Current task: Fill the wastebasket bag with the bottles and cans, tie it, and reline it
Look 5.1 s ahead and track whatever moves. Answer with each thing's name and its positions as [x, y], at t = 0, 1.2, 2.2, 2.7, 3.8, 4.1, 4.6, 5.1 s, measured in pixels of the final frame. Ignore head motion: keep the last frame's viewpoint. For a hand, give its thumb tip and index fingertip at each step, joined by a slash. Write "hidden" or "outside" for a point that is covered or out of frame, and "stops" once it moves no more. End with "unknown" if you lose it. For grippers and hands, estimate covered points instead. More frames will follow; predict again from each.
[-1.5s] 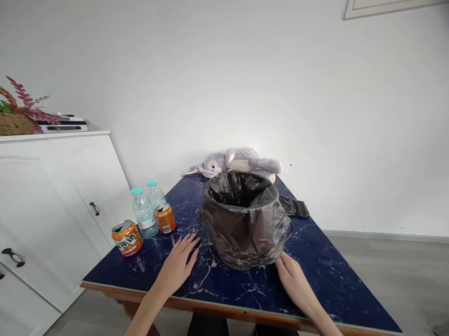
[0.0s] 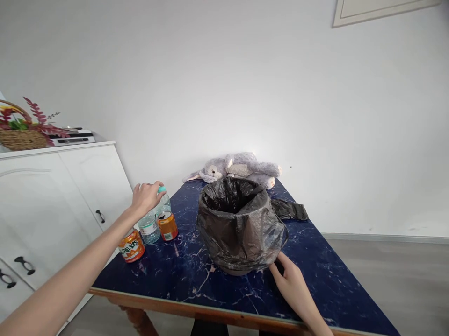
clear plastic bottle with teal cap: [163, 205] [217, 204] hidden hidden hidden hidden hidden hidden
clear plastic bottle with teal cap: [149, 225] [149, 225] [144, 223] [184, 160] [221, 201] [217, 201] stops
orange soda can: [168, 227] [168, 227] [168, 227] [168, 227] [168, 227] [168, 227] [170, 207] [226, 195]
left hand: [165, 192]/[162, 189] [219, 203]/[223, 201] [142, 204]/[143, 200] [162, 151]/[158, 129] [214, 195]/[220, 190] [182, 193]/[181, 188] [175, 204]/[168, 194] [225, 204]/[227, 179]
right hand: [268, 257]/[263, 259] [226, 182]/[232, 184] [227, 183]/[233, 183] [227, 182]/[232, 183] stops

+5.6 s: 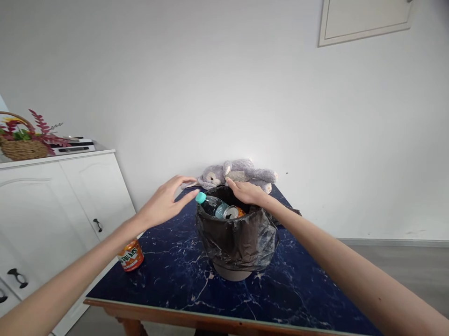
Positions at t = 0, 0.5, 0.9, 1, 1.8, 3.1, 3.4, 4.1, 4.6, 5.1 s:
clear plastic bottle with teal cap: [215, 207] [215, 207] [215, 207] [215, 207] [215, 207] [214, 210] [216, 207] [208, 182] [215, 148] hidden
orange soda can: [130, 256] [126, 256] [143, 218] [150, 201] [236, 203] [236, 210] [236, 205] [231, 187] [245, 149] hidden
translucent black trash bag: [236, 235] [236, 235] [236, 235] [236, 235] [236, 235] [228, 191] [228, 184] [223, 170] [235, 119] [394, 209]
left hand: [199, 192]/[198, 182] [129, 259]/[134, 240] [144, 218]/[138, 207] [146, 202]/[137, 190] [222, 187]/[223, 179] [191, 160]/[184, 161] [187, 147]/[179, 147] [176, 112]/[165, 113] unknown
right hand: [226, 179]/[229, 186] [225, 180]/[229, 189] [225, 179]/[230, 188] [225, 179]/[230, 187] [272, 202]/[264, 211] [263, 157]/[267, 149] [264, 139]/[269, 132] [264, 100]/[271, 90] [317, 12]/outside [412, 26]/outside

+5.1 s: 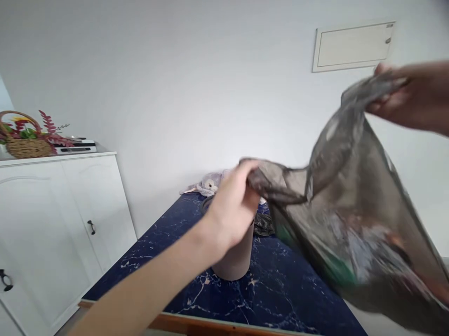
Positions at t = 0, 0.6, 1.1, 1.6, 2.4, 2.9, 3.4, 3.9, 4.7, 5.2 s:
translucent black trash bag: [354, 219] [283, 233] [261, 223] [242, 254] [250, 272] [251, 277] [249, 276] [248, 275] [255, 276] [262, 285]
left hand: [262, 159]/[264, 165] [246, 203]/[241, 206] [212, 192]/[208, 194] [185, 224]/[179, 229] [225, 249]/[218, 240] [248, 226]/[249, 233] [230, 228]/[228, 220] [178, 246]/[176, 244] [215, 225]/[218, 237] [256, 241]/[252, 230]
right hand: [375, 81]/[387, 68] [302, 160]/[304, 151] [303, 171]/[302, 164] unknown

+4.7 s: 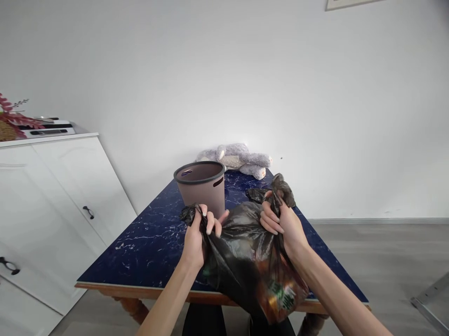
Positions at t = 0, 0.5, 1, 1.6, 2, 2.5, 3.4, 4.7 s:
translucent black trash bag: [249, 261] [257, 270] [257, 269] [254, 266] [251, 266] [255, 267] [241, 278] [242, 274]
left hand: [204, 205]/[208, 218] [252, 219]/[247, 207] [236, 210]/[236, 220] [246, 239]/[247, 242] [243, 241]/[246, 243] [232, 206]/[231, 224] [260, 222]/[261, 200] [229, 229]/[238, 233]
right hand: [270, 191]/[266, 198] [247, 211]/[240, 222] [263, 206]/[255, 215] [247, 221]/[251, 233] [246, 221]/[248, 233] [258, 198]/[250, 204] [227, 216]/[222, 216] [244, 232]/[238, 230]

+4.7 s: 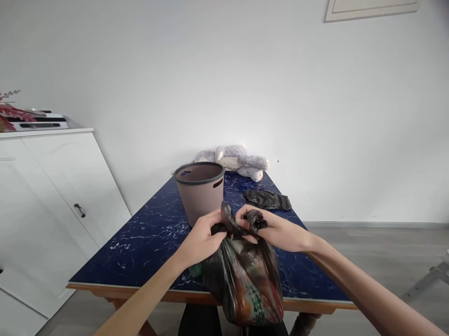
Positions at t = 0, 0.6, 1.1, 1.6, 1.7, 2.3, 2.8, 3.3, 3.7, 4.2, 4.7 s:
translucent black trash bag: [242, 273] [241, 269] [243, 265] [238, 269] [237, 269] [233, 267] [233, 263] [233, 264] [263, 241] [279, 225] [274, 220]
left hand: [229, 229]/[238, 234] [227, 227]/[229, 231] [231, 209]/[240, 204] [229, 201]/[232, 203] [222, 202]/[226, 204] [204, 209]/[206, 212] [200, 215]/[204, 219] [194, 233]/[199, 234] [182, 241]/[184, 244] [181, 240]/[182, 239] [175, 231]/[174, 228]
right hand: [245, 232]/[239, 230] [261, 231]/[239, 231] [247, 214]/[236, 208] [247, 224]/[229, 221] [247, 228]/[230, 225] [256, 251]/[246, 255] [245, 244]/[243, 246] [235, 240]/[235, 242] [269, 223]/[269, 224] [289, 209]/[287, 205] [255, 271]/[249, 268]

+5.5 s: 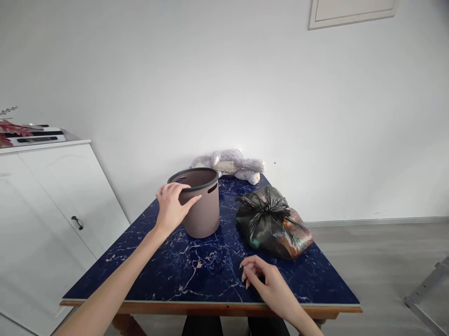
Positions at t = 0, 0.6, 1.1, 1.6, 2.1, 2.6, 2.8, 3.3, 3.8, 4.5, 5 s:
mauve plastic wastebasket: [197, 203] [173, 212] [170, 212] [171, 211] [171, 210] [172, 210] [172, 210] [173, 210] [181, 208] [190, 205] [195, 205]
left hand: [198, 196]/[191, 190] [178, 203]/[170, 198] [172, 224]/[128, 201] [180, 244]/[152, 226] [180, 242]/[153, 226] [180, 241]/[158, 227] [181, 241]/[159, 226] [181, 241]/[163, 222] [183, 245]/[167, 222] [177, 244]/[178, 225] [178, 245]/[181, 227]

